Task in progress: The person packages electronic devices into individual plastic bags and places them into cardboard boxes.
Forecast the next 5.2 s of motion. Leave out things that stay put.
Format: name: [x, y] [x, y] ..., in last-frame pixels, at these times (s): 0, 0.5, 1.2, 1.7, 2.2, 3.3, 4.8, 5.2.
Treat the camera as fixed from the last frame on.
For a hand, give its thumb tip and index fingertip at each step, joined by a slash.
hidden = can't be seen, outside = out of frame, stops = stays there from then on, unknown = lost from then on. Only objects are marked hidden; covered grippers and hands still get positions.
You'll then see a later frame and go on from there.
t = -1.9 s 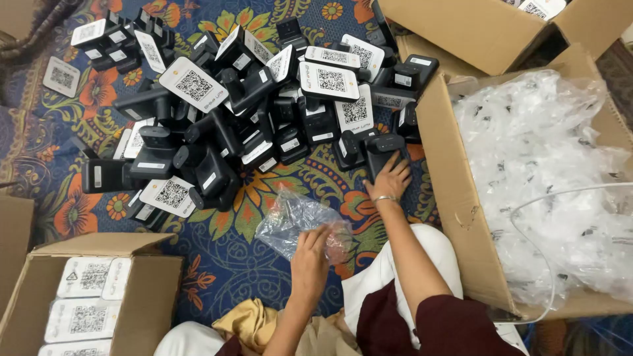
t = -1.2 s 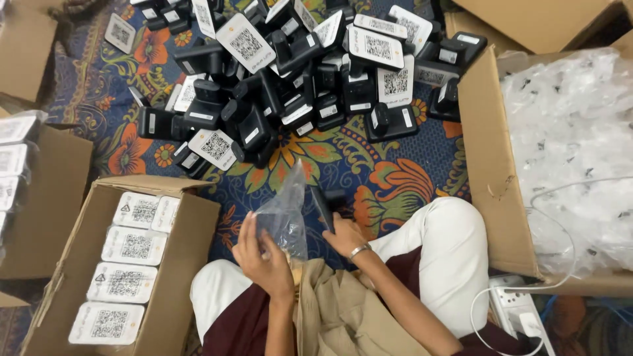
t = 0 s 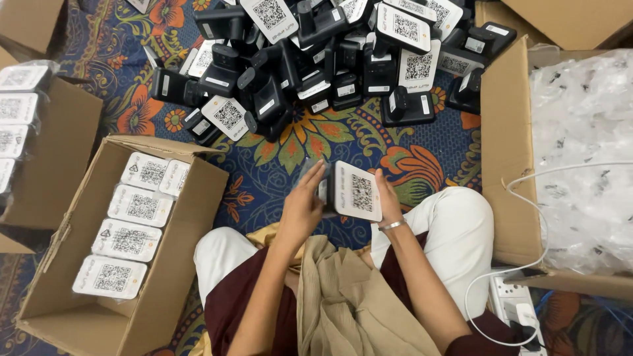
black QR-code device with white face: [354, 191] [325, 207] [330, 208] [318, 213] [329, 213] [326, 196] [247, 189] [123, 210]
clear plastic bag: [313, 183] [279, 201] [332, 208] [333, 204] [337, 202] [335, 176] [244, 186] [125, 208]
left hand: [312, 203]/[320, 168] [314, 202]/[319, 164] [354, 243]/[368, 205] [328, 208]/[317, 180] [329, 203]/[306, 177] [289, 150]/[290, 124] [231, 206]/[225, 187] [167, 225]/[160, 209]
right hand: [381, 172]/[364, 176] [340, 202]/[340, 193] [346, 205]/[338, 196] [343, 194]/[336, 186] [328, 191]/[325, 184] [370, 167]/[376, 148] [269, 197]/[271, 169] [161, 211]/[140, 163]

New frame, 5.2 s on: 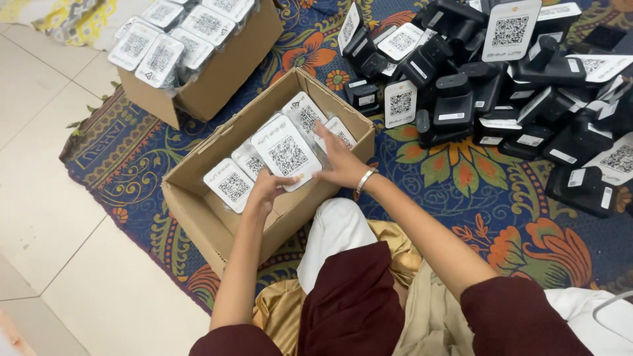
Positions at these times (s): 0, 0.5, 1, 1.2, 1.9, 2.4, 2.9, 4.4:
black QR-code device with white face: [287, 152] [306, 161] [312, 166] [313, 168] stops
clear plastic bag: [286, 150] [306, 161] [312, 166] [313, 168] stops
left hand: [296, 180]/[291, 161] [312, 180]/[306, 171] [295, 148]/[292, 156] [299, 153]/[295, 159] [372, 125]/[366, 110] [560, 178]/[561, 166] [590, 199]/[590, 188] [456, 223]/[451, 196]
right hand: [313, 169]/[323, 118] [334, 201]/[318, 166] [333, 203]/[319, 171] [332, 203]/[318, 172] [331, 194]/[317, 176] [612, 175]/outside outside [464, 208]/[449, 209]

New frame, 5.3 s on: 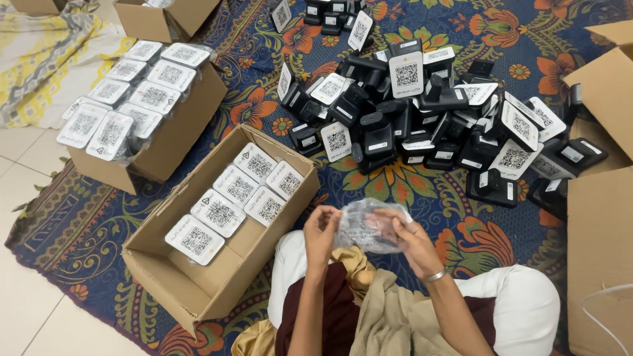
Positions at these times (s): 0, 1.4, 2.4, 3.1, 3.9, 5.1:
clear plastic bag: [371, 226] [376, 229] [385, 219] [361, 194] [354, 205] [375, 230]
black QR-code device with white face: hidden hidden hidden hidden [379, 197] [385, 238]
left hand: [339, 213]/[338, 214] [335, 206]/[333, 212] [405, 240]/[404, 222] [346, 197]/[353, 181] [344, 207]/[350, 192] [377, 218]/[375, 196]
right hand: [395, 220]/[378, 210] [426, 224]/[408, 202] [442, 223]/[411, 204] [358, 176]/[352, 159] [382, 193]/[389, 188] [408, 235]/[402, 235]

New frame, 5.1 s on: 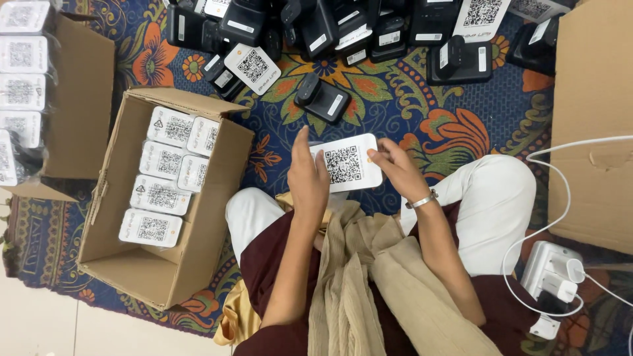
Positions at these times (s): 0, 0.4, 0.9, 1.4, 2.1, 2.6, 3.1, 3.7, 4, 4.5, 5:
clear plastic bag: [321, 168] [322, 143] [342, 155] [335, 154] [342, 116] [344, 117] [348, 123] [365, 135] [373, 130] [249, 139] [168, 181]
black QR-code device with white face: [346, 163] [342, 162] [337, 149] [337, 167] [344, 138] [344, 137] [347, 137] [366, 134] [373, 132] [249, 140] [169, 181]
left hand: [321, 152]/[308, 126] [309, 140]/[308, 129] [371, 181]/[384, 155] [316, 164]/[330, 132] [295, 98]/[295, 96] [317, 102]/[321, 100] [329, 107]/[330, 94] [367, 126]/[351, 115] [348, 133]/[348, 129] [254, 142]/[249, 131] [174, 185]/[167, 180]
right hand: [371, 151]/[367, 151] [366, 159]/[360, 151] [368, 156]/[360, 156] [339, 140]/[338, 135] [385, 91]/[385, 86] [362, 108]/[357, 99] [349, 105]/[348, 101] [385, 129]/[393, 129] [376, 142]/[377, 133] [260, 147]/[260, 96] [212, 203]/[193, 160]

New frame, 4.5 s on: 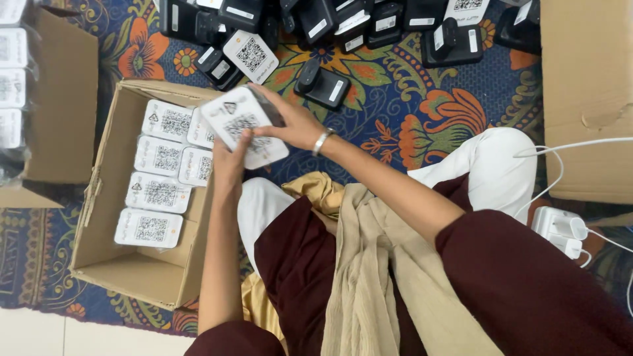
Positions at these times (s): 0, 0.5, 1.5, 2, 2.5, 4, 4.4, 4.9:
clear plastic bag: [243, 127] [151, 179] [182, 189] [174, 199] stops
black QR-code device with white face: [243, 128] [153, 179] [182, 189] [174, 199] stops
clear plastic bag: hidden hidden hidden hidden hidden [328, 111] [343, 112] [350, 124]
left hand: [247, 131]/[241, 122] [159, 183]/[151, 180] [199, 155]/[193, 157] [391, 54]/[390, 39] [558, 18]/[564, 3] [310, 122]/[303, 120] [372, 143]/[364, 137] [291, 93]/[301, 89]
right hand: [255, 135]/[253, 82] [203, 200]/[180, 155] [235, 189]/[211, 172] [406, 25]/outside outside [341, 119]/[337, 107] [349, 146]/[345, 124] [345, 154]/[355, 79]

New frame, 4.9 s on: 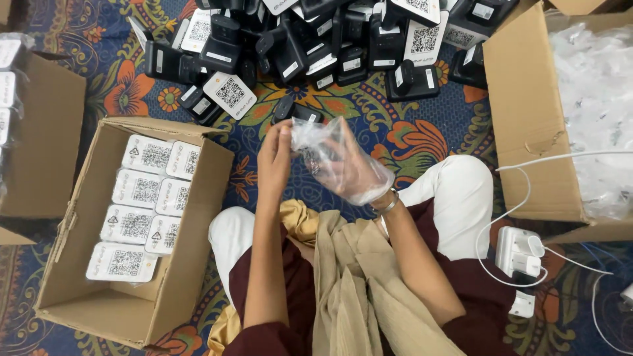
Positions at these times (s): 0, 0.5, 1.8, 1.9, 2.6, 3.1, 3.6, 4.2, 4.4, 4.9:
black QR-code device with white face: [298, 111] [298, 111] [298, 111] [298, 111] [298, 111] [294, 130] [309, 145] [317, 149] [330, 172] [345, 143]
clear plastic bag: [339, 160] [353, 165] [316, 163] [324, 162] [315, 174] [298, 179] [233, 161] [232, 174] [254, 171] [307, 175]
left hand: [286, 132]/[294, 129] [317, 150]/[311, 154] [264, 145]/[234, 138] [311, 152]/[276, 135] [303, 172]/[315, 163] [278, 190]/[283, 169] [225, 195]/[210, 170] [235, 199]/[219, 186] [260, 189]/[245, 172] [291, 196]/[291, 170]
right hand: [335, 186]/[343, 121] [387, 136]/[330, 141] [387, 140]/[372, 118] [392, 141]/[372, 121] [353, 151]/[331, 151] [299, 148]/[307, 119] [321, 172]/[324, 146] [326, 159]/[322, 147] [340, 182]/[335, 170] [359, 158]/[362, 143]

